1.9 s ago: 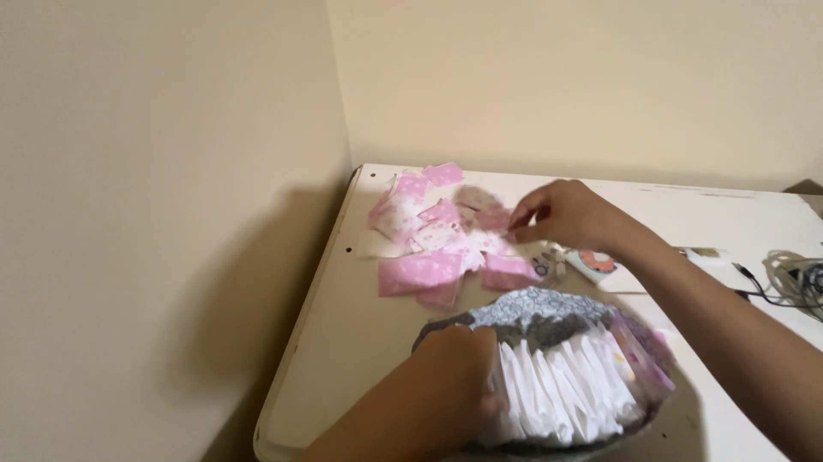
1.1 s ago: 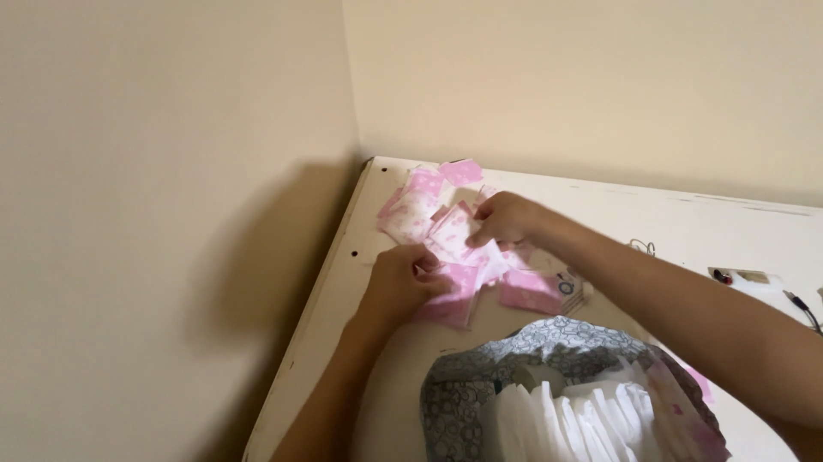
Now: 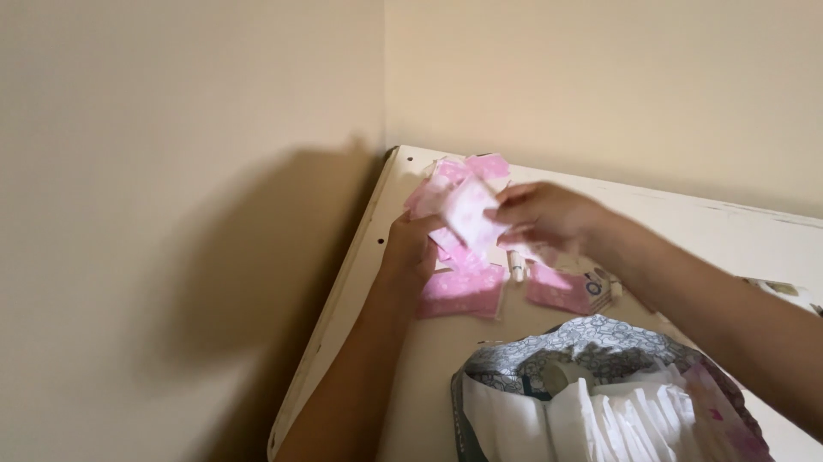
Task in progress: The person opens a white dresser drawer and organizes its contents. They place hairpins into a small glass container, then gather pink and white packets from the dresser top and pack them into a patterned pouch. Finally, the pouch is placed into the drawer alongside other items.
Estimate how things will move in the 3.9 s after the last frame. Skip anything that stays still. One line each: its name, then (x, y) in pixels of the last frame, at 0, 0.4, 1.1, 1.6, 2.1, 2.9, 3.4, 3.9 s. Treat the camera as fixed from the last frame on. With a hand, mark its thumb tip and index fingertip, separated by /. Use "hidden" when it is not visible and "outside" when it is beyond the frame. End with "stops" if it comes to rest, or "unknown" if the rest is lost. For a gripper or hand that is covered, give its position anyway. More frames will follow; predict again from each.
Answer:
stack of pink packets: (437, 216) (436, 206) (446, 208) (451, 245) (413, 214) (373, 202) (382, 205) (407, 198)
pale floral packet: (471, 212) (452, 213) hidden hidden hidden hidden hidden hidden
pink packet: (487, 166) (487, 166) (487, 166) (487, 166) (487, 166) (453, 174) (433, 190) (431, 163)
left hand: (457, 215)/(442, 206) (446, 197)/(446, 184) (455, 183)/(456, 180) (467, 230)/(452, 195) (419, 211)/(426, 217) (380, 181)/(361, 206) (396, 190)/(386, 184) (401, 174)/(418, 186)
right hand: (489, 213)/(494, 205) (461, 220)/(465, 203) (473, 227)/(480, 211) (457, 257)/(423, 209) (440, 231)/(417, 174) (449, 165)/(442, 155) (439, 210)/(434, 186) (438, 180)/(414, 148)

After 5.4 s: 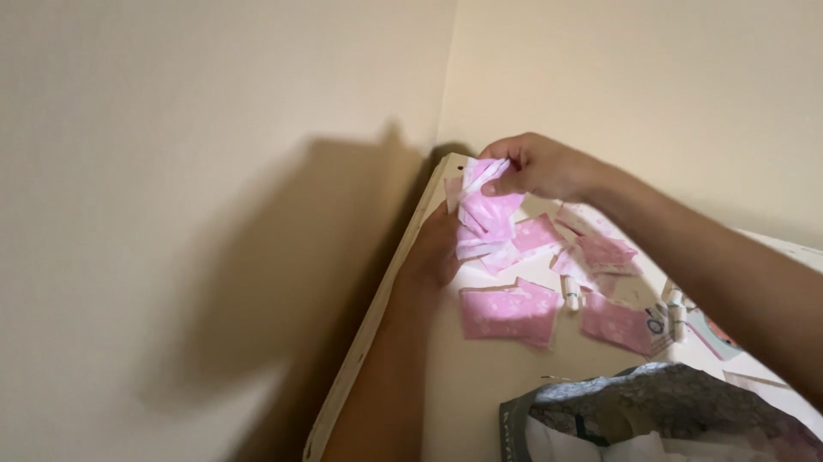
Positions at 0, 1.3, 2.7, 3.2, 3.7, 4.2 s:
stack of pink packets: (476, 216) (466, 235) (459, 206) (431, 197) (435, 199) (451, 204)
pale floral packet: (500, 258) (500, 258) (500, 258) (482, 268) (503, 215) (483, 192)
left hand: (475, 198)/(479, 188) (491, 228)/(484, 203) (475, 214)/(442, 212) (447, 199)/(423, 201) (451, 191)/(429, 191) (480, 192)/(458, 192)
right hand: (482, 194)/(470, 173) (488, 261)/(455, 202) (469, 162)/(462, 161) (462, 271)/(469, 245) (518, 239)/(499, 192) (480, 174)/(472, 173)

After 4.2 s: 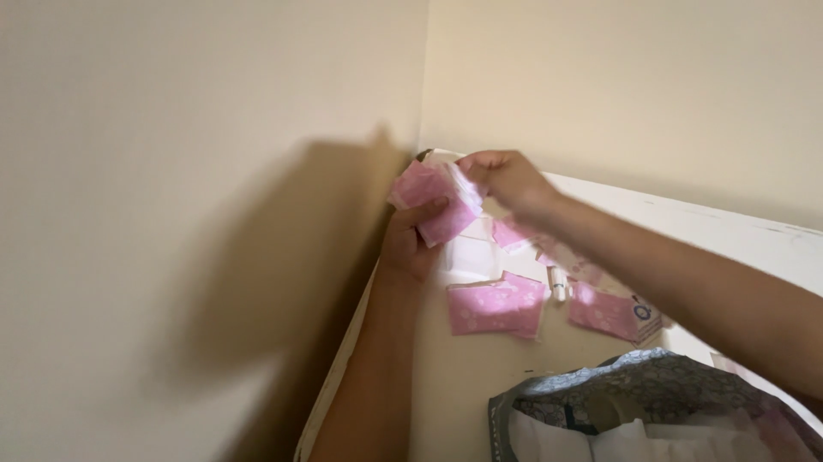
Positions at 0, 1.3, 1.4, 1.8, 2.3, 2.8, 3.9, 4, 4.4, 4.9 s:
stack of pink packets: (435, 200) (464, 207) (476, 213) (486, 215) (470, 208) (468, 211) (419, 189) (421, 191) (432, 192) (517, 247)
pink packet: (509, 231) (505, 190) hidden hidden hidden hidden hidden hidden hidden hidden
pale floral packet: hidden (562, 208) (568, 204) (524, 188) hidden hidden hidden hidden hidden hidden
pink packet: (592, 242) (592, 242) (592, 242) (591, 245) (589, 248) (576, 244) (497, 299) (506, 290) (516, 303) (577, 200)
pink packet: (529, 302) (529, 302) (529, 302) (529, 302) (529, 302) (529, 302) (529, 302) (529, 302) (522, 331) hidden
left hand: (461, 187)/(438, 188) (480, 211)/(476, 201) (482, 225)/(478, 206) (502, 231)/(493, 195) (488, 219)/(461, 207) (477, 227)/(462, 203) (421, 182)/(412, 173) (424, 179)/(412, 167) (433, 186)/(419, 178) (526, 304)/(522, 255)
right hand: (464, 167)/(457, 167) (568, 214)/(566, 193) (555, 203)/(560, 185) (519, 201)/(533, 192) (602, 263)/(599, 241) (581, 263)/(590, 247) (492, 323)/(464, 278) (520, 307)/(474, 262) (540, 320)/(493, 293) (573, 246)/(553, 182)

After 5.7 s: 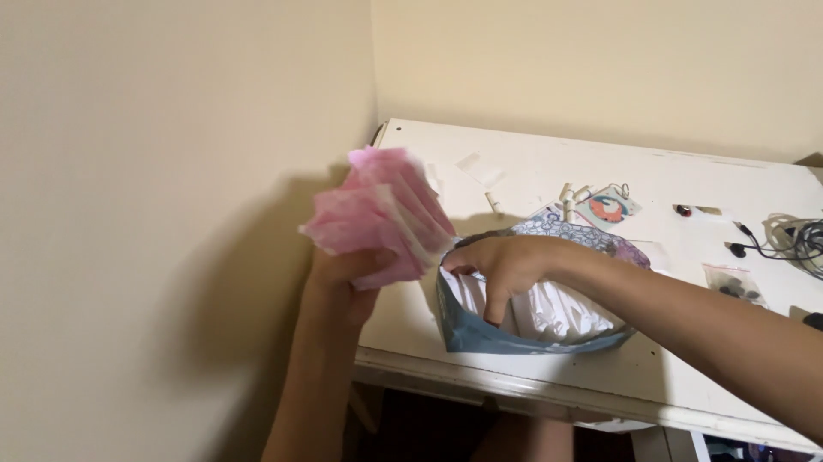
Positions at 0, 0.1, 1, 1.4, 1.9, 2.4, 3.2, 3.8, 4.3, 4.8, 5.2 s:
grey patterned pouch: (540, 293) (540, 291) (550, 297) (550, 297) (550, 297) (550, 297) (550, 297) (555, 307) (544, 306) (512, 295) (538, 294)
stack of pink packets: (382, 216) (395, 219) (511, 270) (509, 287) (499, 290) (486, 299) (485, 296) (508, 327) (478, 293) stops
pink packet: hidden hidden hidden hidden hidden (491, 248) (506, 228) (490, 249) hidden hidden hidden
pale lilac patterned packet: hidden hidden hidden hidden hidden hidden hidden hidden (665, 261) (626, 256) (644, 216)
white packet: hidden hidden hidden hidden hidden hidden hidden (641, 249) (641, 249) (616, 235) (640, 233)
left hand: (401, 254)/(382, 211) (420, 252)/(401, 209) (503, 310)/(493, 259) (498, 318)/(491, 270) (509, 320)/(493, 258) (463, 261)/(471, 241) (477, 233)/(493, 219) (516, 288)/(491, 276) (495, 279)/(484, 271) (466, 254)/(470, 234) (511, 232)/(519, 219)
right hand: (490, 328)/(446, 277) (494, 323)/(453, 279) (559, 280)/(548, 294) (527, 296)/(515, 297) (534, 292)/(501, 295) (498, 270)/(494, 264) (523, 227)/(502, 199) (503, 249)/(508, 247) (614, 178)/(586, 185) (628, 266)/(613, 244) (651, 223)/(641, 216)

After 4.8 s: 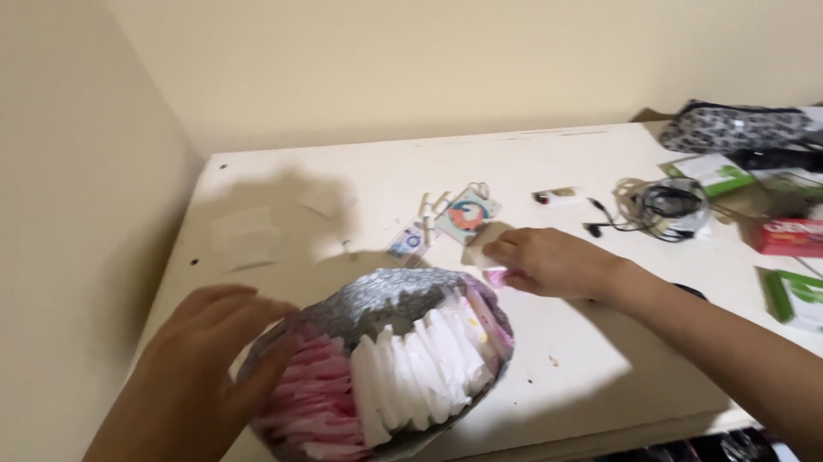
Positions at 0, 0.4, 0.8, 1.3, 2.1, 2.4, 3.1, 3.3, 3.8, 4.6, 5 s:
grey patterned pouch: (379, 363) (401, 364) (413, 353) (413, 353) (413, 353) (413, 353) (413, 353) (413, 353) (413, 353) (413, 353) (428, 351)
pale lilac patterned packet: (496, 273) (501, 230) (244, 236) (171, 226) (182, 223) (178, 224) (179, 229) (182, 220) (176, 209) (291, 262) (372, 275)
white packet: (486, 246) (505, 244) (346, 190) (342, 194) (265, 224) (271, 206) (363, 306) (360, 314) (349, 314) stops
white packet: (246, 240) (246, 240) (246, 240) (246, 240) (246, 236) (259, 219) hidden hidden hidden hidden hidden
left hand: (292, 352)/(296, 320) (320, 332)/(329, 310) (290, 243)/(262, 210) (186, 224)/(185, 224) (198, 221)/(195, 222) (197, 220)/(191, 223) (199, 227)/(193, 227) (194, 220)/(192, 221) (187, 211)/(183, 214) (299, 275)/(302, 260) (331, 314)/(349, 307)
right hand: (503, 278)/(485, 256) (514, 230)/(503, 224) (336, 174)/(344, 197) (340, 194)/(346, 174) (248, 237)/(257, 206) (265, 222)/(248, 182) (387, 322)/(356, 295) (381, 316)/(360, 305) (376, 308)/(372, 315) (427, 276)/(427, 295) (402, 305)/(411, 309)

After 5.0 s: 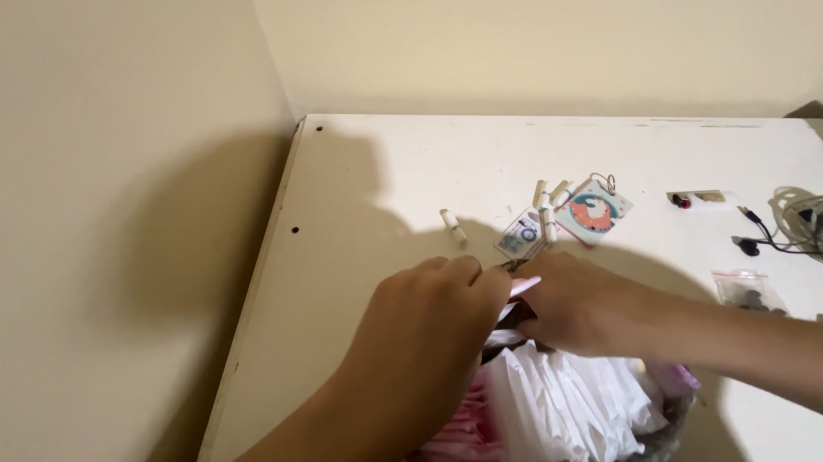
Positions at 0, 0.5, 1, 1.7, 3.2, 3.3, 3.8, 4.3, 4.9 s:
grey patterned pouch: (553, 379) (546, 381) (538, 390) (534, 385) (527, 365) stops
pale lilac patterned packet: (517, 290) (497, 314) hidden hidden hidden hidden hidden hidden hidden
white wrapped tampon: (548, 226) (548, 226) (548, 226) (548, 226) (533, 290) (504, 311) stops
white wrapped tampon: (540, 194) (540, 194) (540, 194) (540, 194) (449, 207) (454, 210) (461, 216) (458, 217) (430, 203)
white wrapped tampon: (559, 194) (559, 194) (559, 194) (559, 194) (559, 194) (559, 194) (544, 205) (558, 229) (516, 317)
left hand: (452, 324)/(478, 321) (447, 333)/(456, 335) (476, 321)/(491, 323) (494, 322)/(497, 340) (455, 218)/(454, 208) (456, 218)/(456, 213) (465, 227)/(460, 214) (460, 220)/(459, 205) (432, 203)/(428, 192)
right hand: (519, 317)/(532, 324) (553, 311)/(558, 330) (540, 312)/(531, 313) (532, 325)/(553, 330) (542, 297)/(519, 272) (536, 308)/(516, 287) (551, 211)/(533, 197) (557, 222)/(546, 190) (484, 243)/(454, 223)

